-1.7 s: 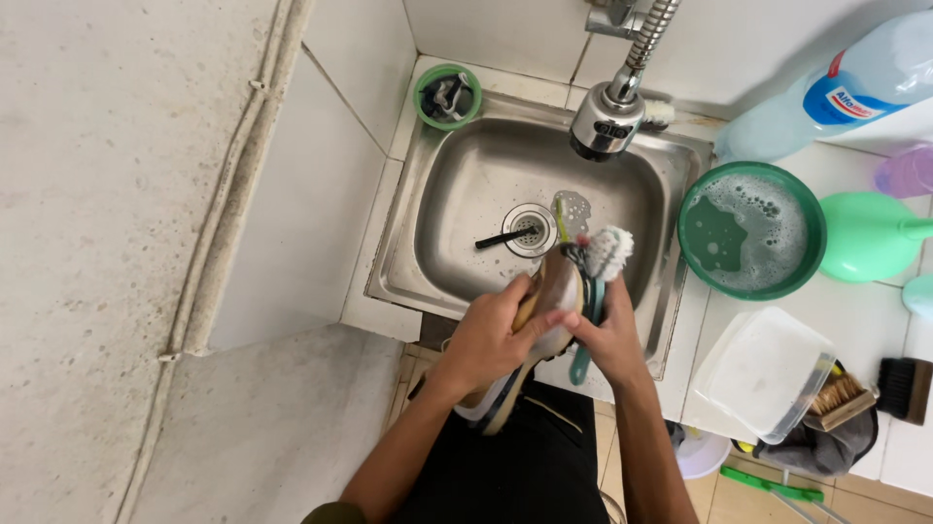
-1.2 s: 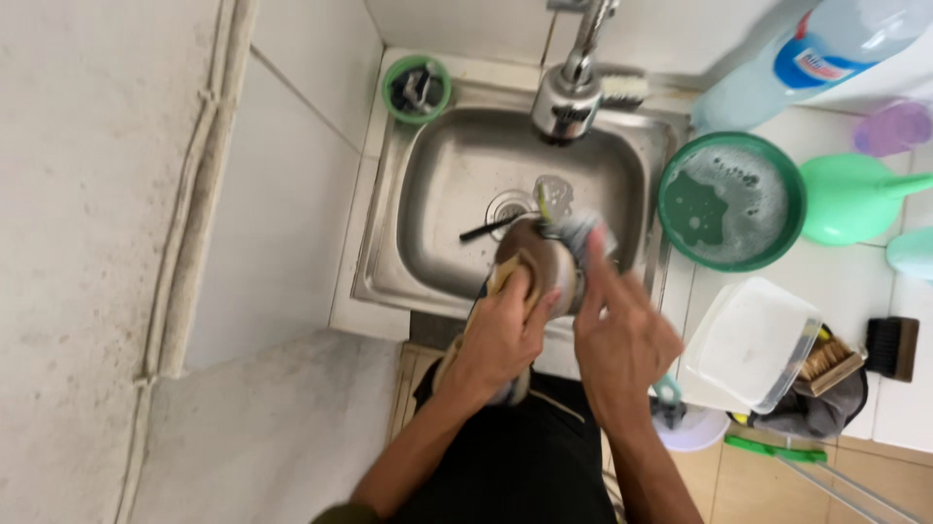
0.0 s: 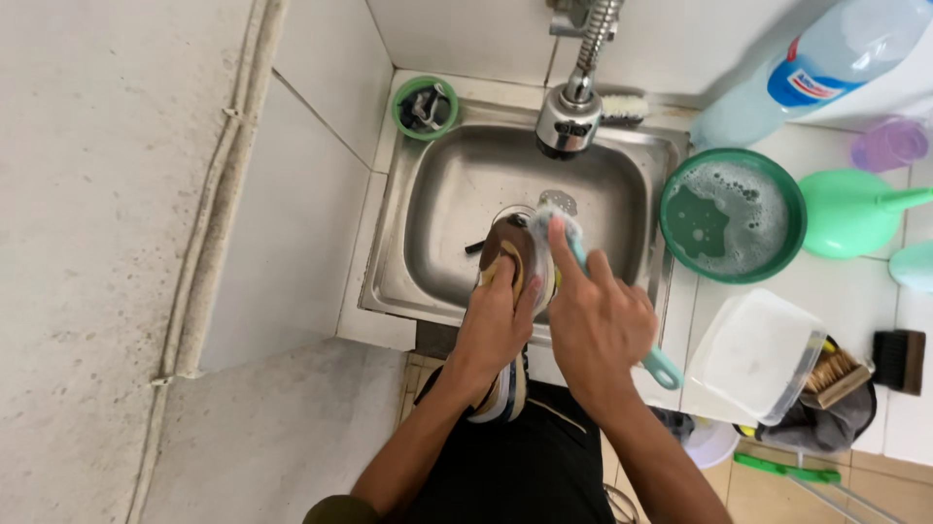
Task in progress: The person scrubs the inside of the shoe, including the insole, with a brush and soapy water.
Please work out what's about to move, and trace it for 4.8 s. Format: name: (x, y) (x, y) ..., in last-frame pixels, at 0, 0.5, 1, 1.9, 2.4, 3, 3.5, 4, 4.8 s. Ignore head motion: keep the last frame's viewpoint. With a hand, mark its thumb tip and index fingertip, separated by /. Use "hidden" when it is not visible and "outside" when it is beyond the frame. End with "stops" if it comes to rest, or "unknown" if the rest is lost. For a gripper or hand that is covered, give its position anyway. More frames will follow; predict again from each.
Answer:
tan and navy sneaker: (504, 298) (495, 297) (499, 298) (480, 296) (484, 285) (498, 279) (496, 275) (535, 282) (491, 274)
teal scrub brush: (595, 284) (640, 282) (633, 283) (542, 286) (534, 264) (559, 284) stops
yellow-green toothbrush: (542, 218) (542, 218) (542, 218) (542, 218) (542, 218) (537, 193) (536, 195) (692, 220) (542, 313)
left hand: (535, 286)/(526, 286) (517, 298)/(504, 290) (518, 330)/(501, 320) (499, 256)/(483, 249) (522, 396)/(496, 344) (536, 292)/(504, 313) (532, 277)/(502, 302) (566, 293)/(537, 298) (571, 316)/(544, 324)
right hand: (585, 281)/(555, 241) (629, 298)/(631, 261) (579, 263)/(563, 252) (531, 286)/(543, 258) (540, 290)/(542, 275) (542, 263)/(548, 247) (576, 266)/(572, 260) (711, 281)/(707, 280) (578, 354)/(616, 345)

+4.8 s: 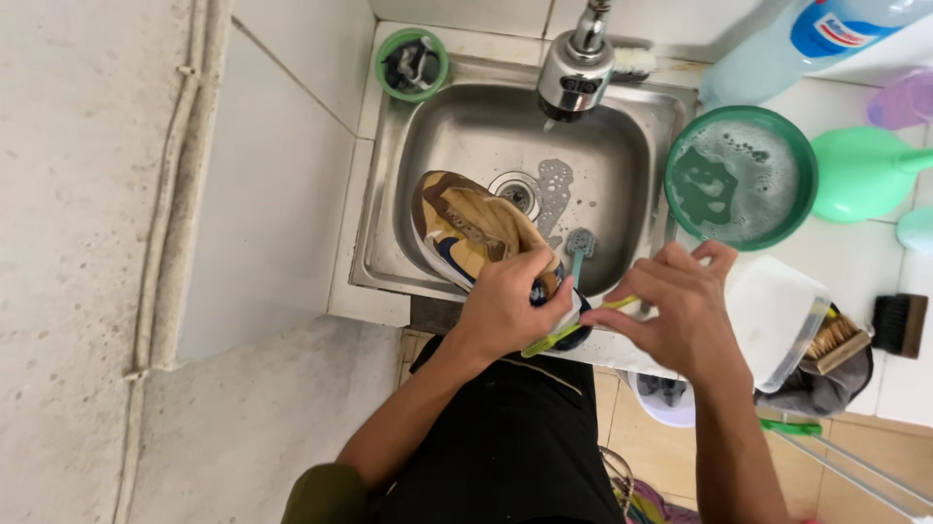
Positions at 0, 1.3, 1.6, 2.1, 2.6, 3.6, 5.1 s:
tan and navy sneaker: (488, 247) (490, 293) (499, 269) (534, 315) (481, 293) (495, 285) (484, 260)
yellow-green toothbrush: (580, 325) (592, 343) (560, 346) (681, 202) (685, 302) (674, 270) (570, 254)
left hand: (575, 290)/(546, 299) (545, 305)/(515, 321) (526, 330)/(473, 353) (477, 364)/(477, 342) (525, 308)/(507, 300) (546, 333)/(533, 311) (525, 248)/(479, 275)
right hand: (581, 329)/(621, 319) (632, 342)/(655, 323) (593, 342)/(617, 323) (636, 281)/(603, 243) (769, 299)/(692, 297) (762, 265)/(770, 296) (565, 274)/(571, 268)

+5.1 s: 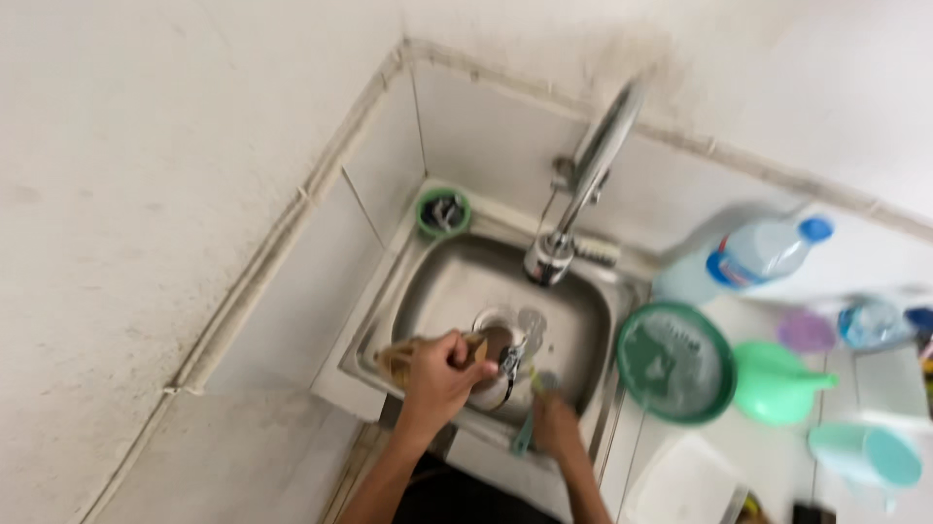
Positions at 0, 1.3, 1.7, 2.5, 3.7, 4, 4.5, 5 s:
tan and navy sneaker: (459, 364) (470, 317) (449, 327) (458, 298) (468, 316) (462, 327) (441, 334) (433, 374)
chrome faucet lever: (554, 196) (554, 196) (590, 186) hidden hidden (594, 195) stops
left hand: (493, 362)/(453, 375) (469, 348)/(481, 332) (445, 292)/(448, 301) (491, 263)/(478, 283) (487, 292)/(478, 292) (466, 322)/(447, 328) (432, 343)/(406, 355) (414, 408)/(373, 414)
right hand: (530, 397)/(536, 393) (502, 326)/(491, 345) (571, 225)/(580, 199) (529, 281)/(509, 279) (530, 295)/(507, 294) (520, 303)/(498, 302) (518, 299)/(500, 290) (486, 306)/(455, 335)

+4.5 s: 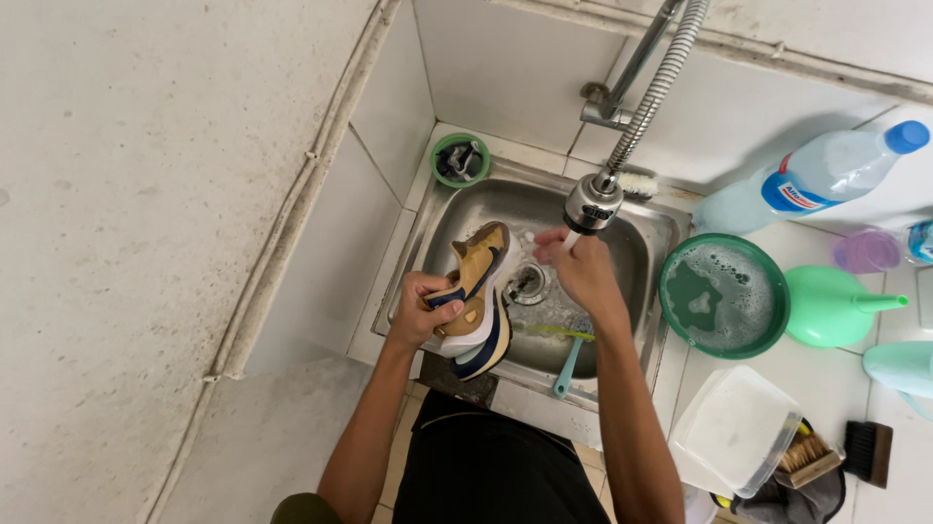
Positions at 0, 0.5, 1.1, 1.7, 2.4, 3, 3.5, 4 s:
tan and navy sneaker: (475, 298) (472, 340) (455, 307) (463, 314) (444, 323) stops
teal scrub brush: (571, 358) (571, 358) (571, 358) (571, 358) (571, 358) (512, 304) (525, 310) (521, 296)
yellow-green toothbrush: (557, 330) (557, 330) (557, 330) (557, 330) (547, 321) (481, 263) stops
left hand: (467, 309)/(441, 323) (459, 376)/(418, 385) (449, 353)/(458, 358) (449, 355)/(465, 364) (444, 328)/(444, 309) (477, 348)/(452, 310) (485, 343)/(456, 306) (480, 341)/(448, 303)
right hand: (555, 256)/(534, 248) (520, 266)/(487, 298) (551, 260)/(517, 252) (559, 264)/(531, 256) (587, 360)/(595, 333) (539, 291)/(548, 265) (548, 265)/(531, 274) (569, 245)/(545, 282)

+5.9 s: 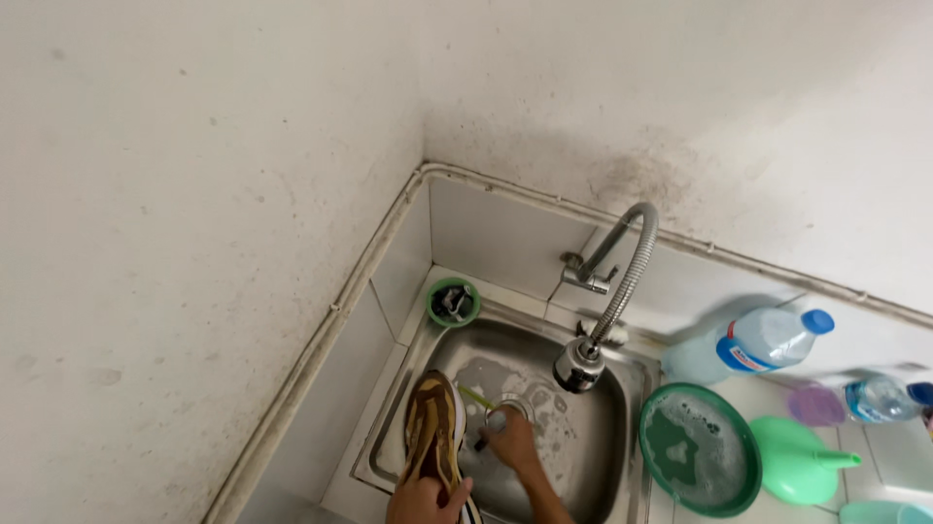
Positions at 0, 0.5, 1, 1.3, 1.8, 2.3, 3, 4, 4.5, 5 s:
tan and navy sneaker: (436, 444) (436, 460) (487, 434) (500, 426) (493, 430) (503, 425) (514, 438) (503, 451) (511, 435) (516, 445)
teal scrub brush: (503, 432) (544, 481) (564, 412) (581, 432) (561, 470) (674, 459) (694, 459) (518, 457) (523, 440) (496, 429)
small black brush: (484, 440) (519, 436) (552, 433) (551, 417) stops
left hand: (474, 483)/(444, 517) outside (541, 494)/(525, 483) (552, 476)/(549, 459) (445, 395)/(451, 372) (585, 493)/(589, 478) (477, 451)/(493, 391) (489, 388)/(483, 386) (466, 456)/(503, 402) (465, 453)/(505, 404)
right hand: (482, 432)/(493, 421) (493, 445)/(512, 432) (543, 415)/(570, 405) (563, 451)/(593, 424) (547, 498)/(567, 485) (661, 499)/(679, 479) (699, 479)/(700, 472) (514, 455)/(511, 456) (526, 465)/(523, 460) (496, 433)/(502, 445)

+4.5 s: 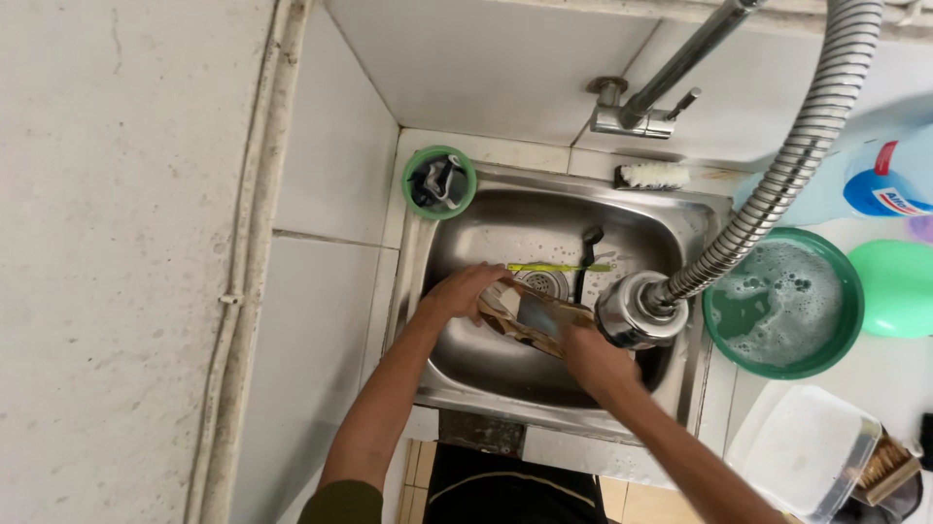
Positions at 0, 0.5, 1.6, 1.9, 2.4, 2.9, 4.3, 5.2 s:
tan and navy sneaker: (536, 316) (544, 325) (546, 328) (537, 337) (545, 323) (540, 331) (547, 318) (513, 292)
teal scrub brush: (551, 323) (519, 318) (753, 344) (738, 323) (524, 311) (519, 313) (754, 326) (535, 323)
left hand: (489, 346)/(522, 280) (488, 342)/(525, 281) (538, 307)/(541, 300) (508, 329)/(512, 347) (500, 304)/(498, 261) (514, 295)/(518, 263) (519, 313)/(523, 311) (521, 268)/(472, 240)
right hand: (558, 353)/(554, 345) (518, 326)/(528, 334) (750, 387)/(748, 370) (743, 372)/(744, 355) (538, 353)/(532, 334) (538, 350)/(535, 330) (751, 371)/(755, 349) (533, 333)/(528, 327)

